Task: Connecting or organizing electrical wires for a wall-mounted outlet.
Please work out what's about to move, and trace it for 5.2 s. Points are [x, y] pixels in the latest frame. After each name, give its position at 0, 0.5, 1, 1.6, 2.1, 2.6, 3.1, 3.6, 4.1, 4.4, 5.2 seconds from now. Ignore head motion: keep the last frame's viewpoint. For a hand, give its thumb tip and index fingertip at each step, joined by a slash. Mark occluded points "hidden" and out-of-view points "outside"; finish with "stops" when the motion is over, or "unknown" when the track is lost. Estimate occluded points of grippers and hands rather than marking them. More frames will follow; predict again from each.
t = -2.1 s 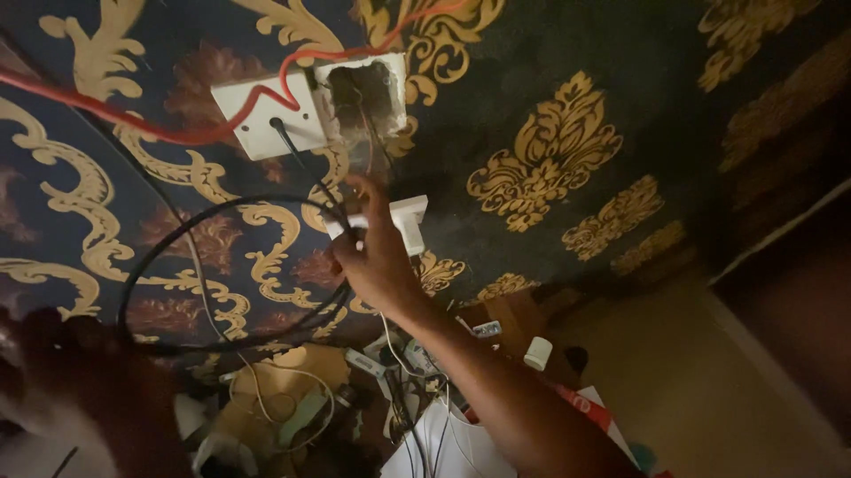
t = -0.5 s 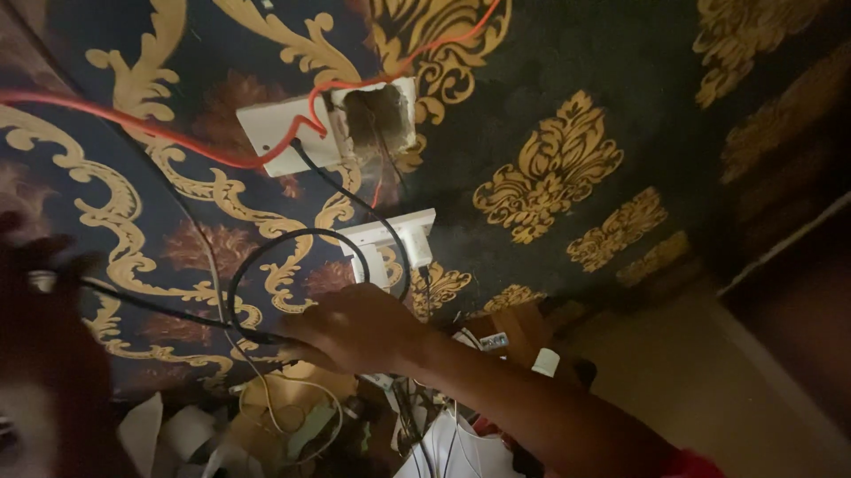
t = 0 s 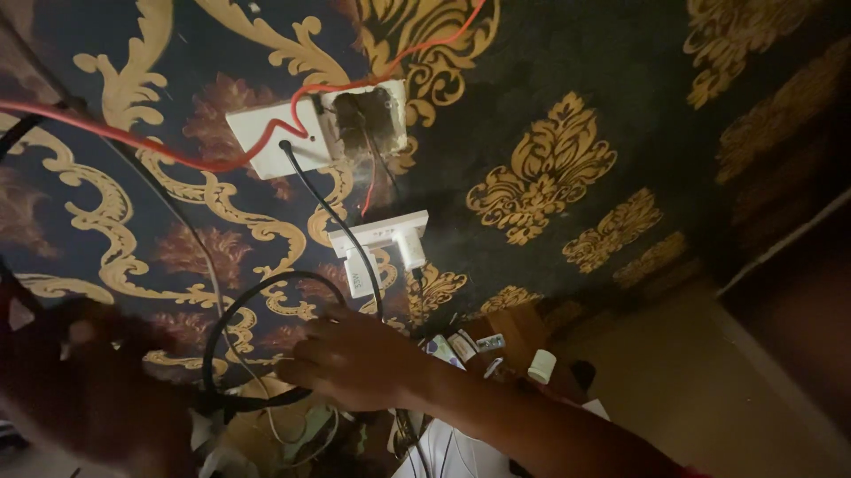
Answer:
thick black cable: [246, 401] [233, 450] [256, 425] [264, 419] [289, 407] [317, 248] [319, 210] [310, 212] [320, 197] [313, 180] [387, 196]
left hand: [38, 340]/[64, 308] [88, 372]/[85, 331] [168, 321]/[164, 279] [141, 289]/[111, 267] [189, 267]/[185, 233] [236, 236]/[267, 197] [265, 201]/[300, 177] [302, 233]/[287, 176] [292, 179]/[305, 148] [293, 179]/[302, 148] [349, 191]/[355, 166]
right hand: [299, 379]/[284, 369] [310, 373]/[313, 363] [323, 324]/[361, 229] [383, 273]/[358, 254] [359, 293]/[354, 261] [386, 263]/[358, 232] [352, 235]/[320, 190] [321, 227]/[299, 193] [338, 233]/[305, 203] [348, 217]/[337, 191] [356, 208]/[373, 168]

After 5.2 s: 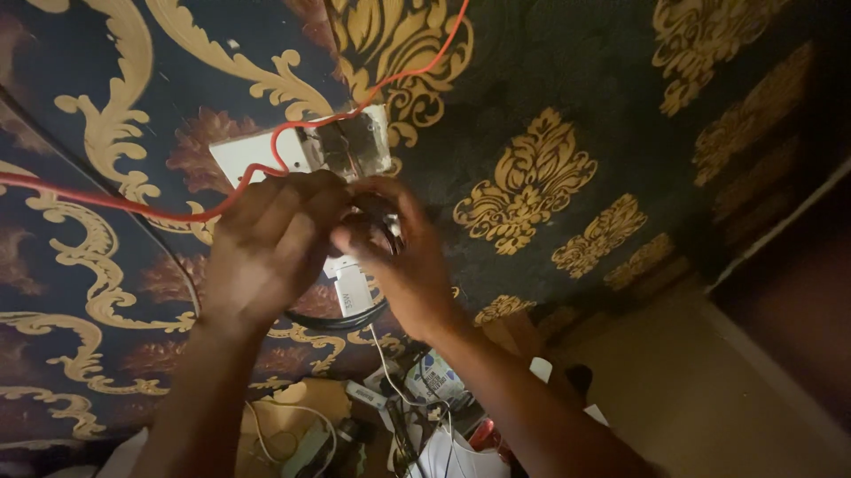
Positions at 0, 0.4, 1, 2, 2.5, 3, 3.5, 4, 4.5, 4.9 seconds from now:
thick black cable: [372, 219] [382, 175] [367, 148] [343, 255] [329, 283] [317, 303] [302, 277] [283, 212] [305, 207] [298, 213]
left hand: [336, 217]/[340, 193] [309, 174]/[341, 125] [303, 161]/[324, 134] [277, 154]/[318, 129] [316, 187]/[313, 171] [289, 178]/[313, 169] [294, 198]/[290, 173] [266, 166]/[282, 137] [284, 196]/[294, 190] [278, 203]/[292, 204]
right hand: [344, 233]/[358, 194] [385, 230]/[387, 209] [408, 188]/[415, 152] [346, 182]/[339, 156] [326, 201]/[311, 178] [312, 211]/[307, 185] [299, 188]/[295, 172] [303, 218]/[306, 218] [340, 213]/[348, 194] [344, 207]/[353, 188]

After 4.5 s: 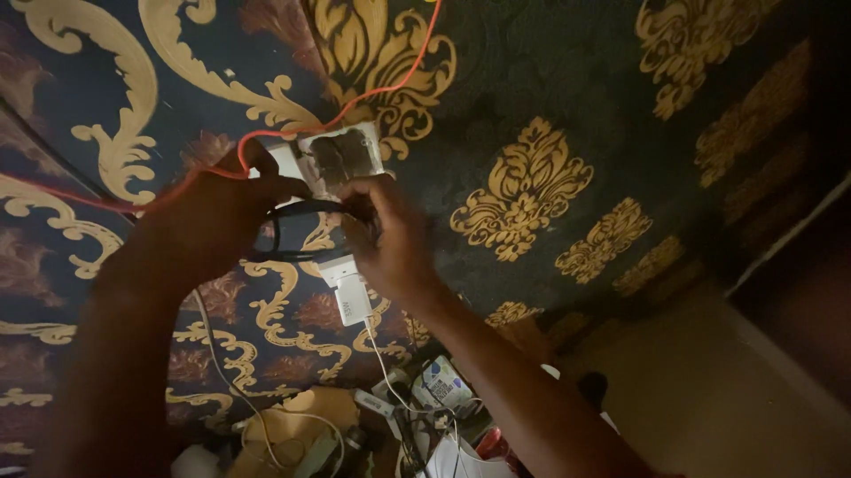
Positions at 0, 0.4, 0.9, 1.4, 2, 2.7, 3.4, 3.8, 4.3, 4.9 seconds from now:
thick black cable: [306, 208] [299, 214] [298, 184] [326, 150] [331, 238] [323, 242] stops
left hand: [285, 198]/[295, 192] [279, 203]/[293, 205] [311, 216]/[319, 165] [271, 176]/[283, 150] [321, 278]/[308, 198] [277, 336]/[237, 311] [311, 416]/[276, 391] [348, 428]/[320, 396] [365, 444]/[339, 412] [362, 466]/[335, 437]
right hand: [339, 213]/[346, 195] [343, 208]/[351, 189] [337, 208]/[328, 186] [398, 164]/[392, 152] [409, 231]/[406, 217] [417, 246]/[422, 230] [414, 312]/[414, 282] [416, 344]/[416, 320] [440, 363]/[438, 338] [468, 362]/[463, 342]

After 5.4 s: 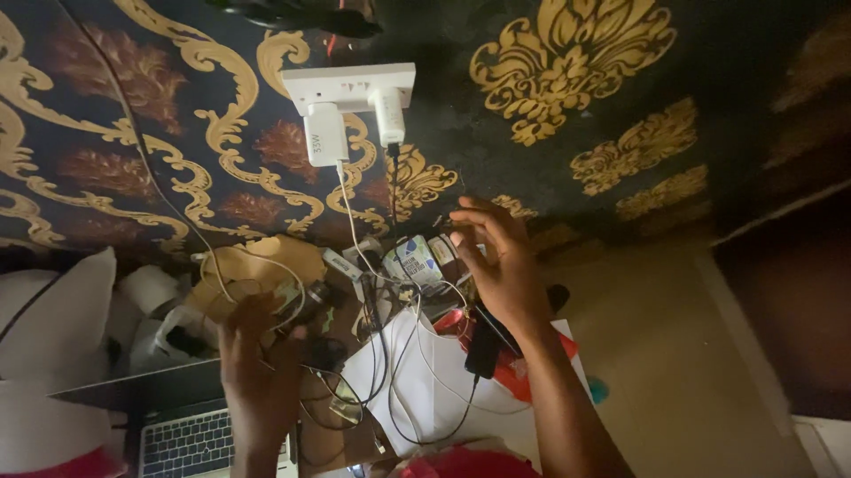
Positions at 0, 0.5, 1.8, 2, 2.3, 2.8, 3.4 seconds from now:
left hand: [301, 330]/[277, 301] [304, 329]/[287, 301] [351, 304]/[347, 287] [361, 296]/[357, 273] [363, 294]/[359, 271] [366, 301]/[361, 283] [375, 320]/[373, 290]
right hand: [455, 239]/[455, 216] [432, 228]/[430, 206] [437, 246]/[436, 232] [446, 241]/[446, 227] [449, 237]/[450, 223] [442, 243]/[441, 230] [429, 258]/[429, 243]

